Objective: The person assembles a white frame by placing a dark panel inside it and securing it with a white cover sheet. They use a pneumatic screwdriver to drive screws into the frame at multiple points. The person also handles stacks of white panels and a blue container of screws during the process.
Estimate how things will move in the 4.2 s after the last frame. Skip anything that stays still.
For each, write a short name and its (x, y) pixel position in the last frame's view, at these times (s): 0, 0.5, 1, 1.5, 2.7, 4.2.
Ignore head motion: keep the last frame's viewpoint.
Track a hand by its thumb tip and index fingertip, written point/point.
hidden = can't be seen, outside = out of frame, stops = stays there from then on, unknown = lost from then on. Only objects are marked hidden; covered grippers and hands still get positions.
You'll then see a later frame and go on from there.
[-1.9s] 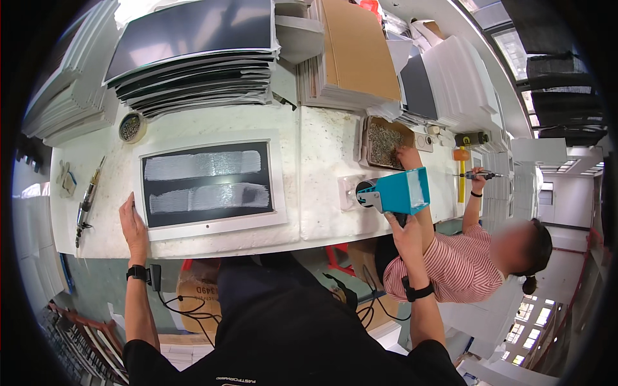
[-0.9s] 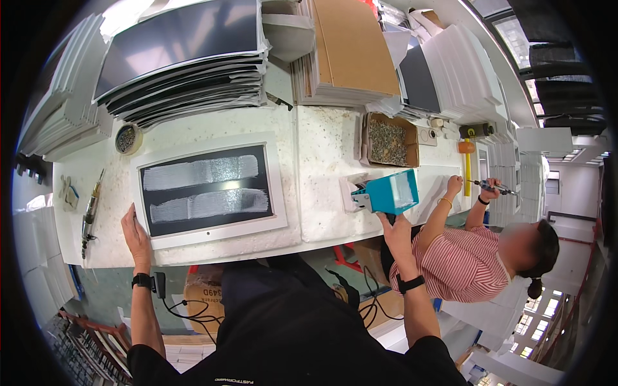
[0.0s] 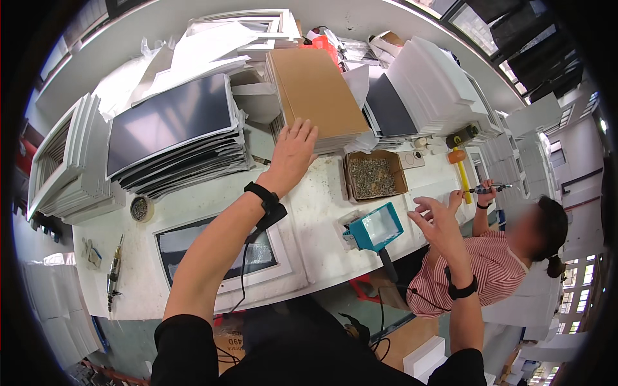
white cover sheet with brown back: (315, 93) (321, 80) (335, 99) (208, 301) (226, 260) (203, 244)
left hand: (312, 154)/(315, 130) (303, 120)/(313, 104) (279, 249)/(291, 233) (120, 306)/(133, 289) (156, 280)/(163, 270) (163, 295)/(160, 286)
right hand: (413, 217)/(419, 202) (368, 239)/(368, 222) (351, 143)/(348, 136) (276, 299)/(253, 305) (307, 234)/(311, 210) (269, 219)/(278, 196)

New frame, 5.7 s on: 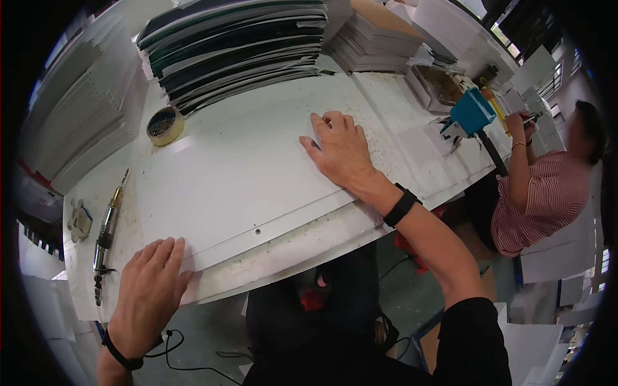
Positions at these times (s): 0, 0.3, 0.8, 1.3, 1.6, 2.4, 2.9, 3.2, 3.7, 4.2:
left hand: (192, 278)/(187, 242) (307, 231)/(315, 193) (300, 158)/(298, 132) (291, 144)/(289, 118) (200, 180)/(193, 151) (164, 190)/(153, 165) (159, 253)/(154, 222) (156, 263)/(149, 231) stops
right hand: (308, 142)/(318, 117) (306, 140)/(315, 117) (308, 140)/(318, 117) (306, 137)/(308, 113) (311, 134)/(312, 109) (286, 238)/(289, 193) (189, 280)/(180, 233) (314, 191)/(328, 156) (319, 182)/(333, 152) (360, 163)/(360, 146)

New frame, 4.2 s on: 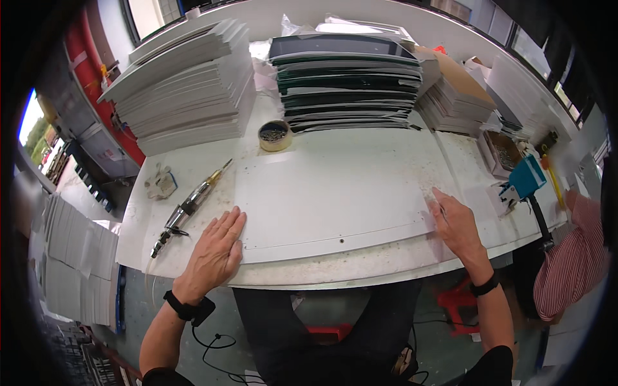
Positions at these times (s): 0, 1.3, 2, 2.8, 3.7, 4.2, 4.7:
silver pneumatic screwdriver: (191, 205) (208, 202) (386, 165) hidden (463, 151) (456, 153) (456, 160)
translucent air hose: (150, 285) (80, 344) (61, 87) (164, 111) (280, 72) stops
left hand: (236, 245)/(242, 215) (94, 293)/(84, 287) (50, 205)/(51, 209) (142, 148)/(133, 132) (283, 141)/(288, 135) (277, 132)/(281, 130) (320, 184)/(319, 182)
right hand: (433, 207)/(435, 194) (171, 236)/(159, 215) (343, 154)/(335, 134) unknown

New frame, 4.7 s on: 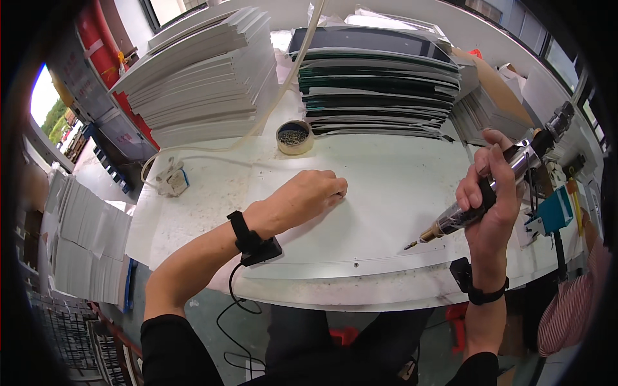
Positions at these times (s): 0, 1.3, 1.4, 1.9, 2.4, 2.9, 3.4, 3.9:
silver pneumatic screwdriver: (488, 188) (407, 219) (398, 220) (329, 225) (276, 219) (231, 207) (233, 207) (237, 221)
small metal screw: hidden (268, 250) (270, 252) (277, 265) (267, 265) (273, 255) (272, 256) (203, 271)
left hand: (338, 197)/(337, 194) (262, 251)/(261, 245) (262, 257)/(260, 250) (262, 270)/(262, 262) (255, 269)/(254, 261) (261, 263)/(263, 250) (258, 265)/(262, 251) (270, 196)/(270, 179)
right hand: (499, 148)/(483, 131) (452, 154)/(415, 125) (447, 153)/(406, 124) (361, 156)/(323, 117) (276, 155)/(239, 130) (186, 194)/(202, 164) (200, 204)/(202, 181) (218, 210)/(223, 182)

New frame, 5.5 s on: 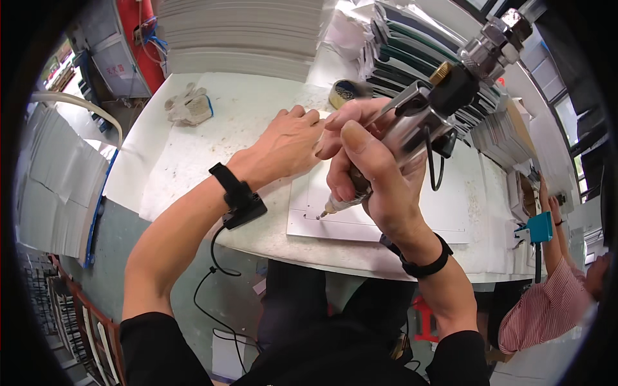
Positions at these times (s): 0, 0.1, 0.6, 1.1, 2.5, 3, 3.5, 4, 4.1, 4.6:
silver pneumatic screwdriver: (406, 135) (488, 140) (512, 151) (509, 158) (456, 95) (453, 96) (453, 96) (398, 47) (389, 47) (376, 49)
small metal screw: hidden hidden hidden (373, 165) (345, 171) (343, 170) (342, 170) (330, 129) (326, 128) (323, 129)
left hand: (324, 146)/(322, 136) (319, 144)/(321, 130) (379, 156)/(382, 151) (380, 159)/(377, 155) (345, 163)/(343, 153) (344, 160)/(343, 154) (343, 159)/(342, 152) (323, 129)/(331, 117) (319, 127)/(328, 115) (317, 129)/(324, 114)
right hand: (360, 128)/(344, 118) (481, 103)/(448, 83) (515, 128)/(501, 119) (512, 135)/(498, 125) (464, 62)/(446, 65) (464, 64)/(446, 65) (465, 62)/(444, 72) (386, 15)/(376, 24) (370, 16)/(364, 29) (357, 23)/(349, 36)

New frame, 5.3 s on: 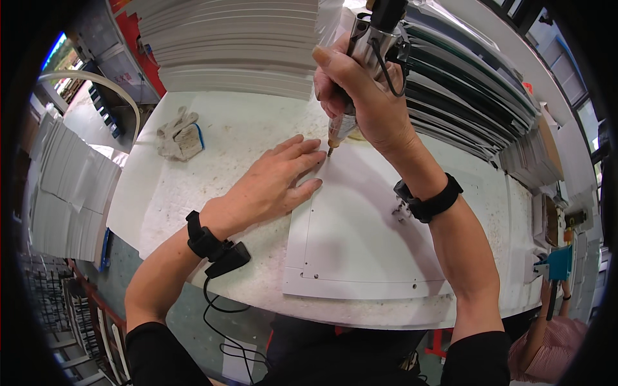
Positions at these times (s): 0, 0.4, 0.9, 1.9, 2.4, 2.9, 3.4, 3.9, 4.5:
silver pneumatic screwdriver: (359, 68) (471, 89) (560, 230) (559, 247) (555, 247) (566, 204) (541, 163) (536, 157) (526, 154)
small metal screw: (328, 156) (352, 159) (352, 159) hidden hidden hidden hidden hidden hidden
small metal screw: hidden hidden hidden (462, 246) (459, 247) (477, 206) (470, 184) (504, 195) (504, 195)
left hand: (314, 184)/(321, 153) (323, 187)/(333, 162) (402, 188)/(402, 184) (460, 250)/(458, 236) (458, 250)/(455, 237) (471, 207)/(476, 197) (461, 182)/(466, 176) (458, 202)/(464, 181) (457, 204)/(463, 182)
right hand: (319, 51)/(324, 78) (461, 34)/(431, 32) (572, 208)/(560, 189) (576, 232)/(568, 225) (573, 232)/(562, 227) (576, 183)/(566, 179) (541, 139)/(532, 140) (536, 133)/(526, 138) (515, 138)/(511, 150)

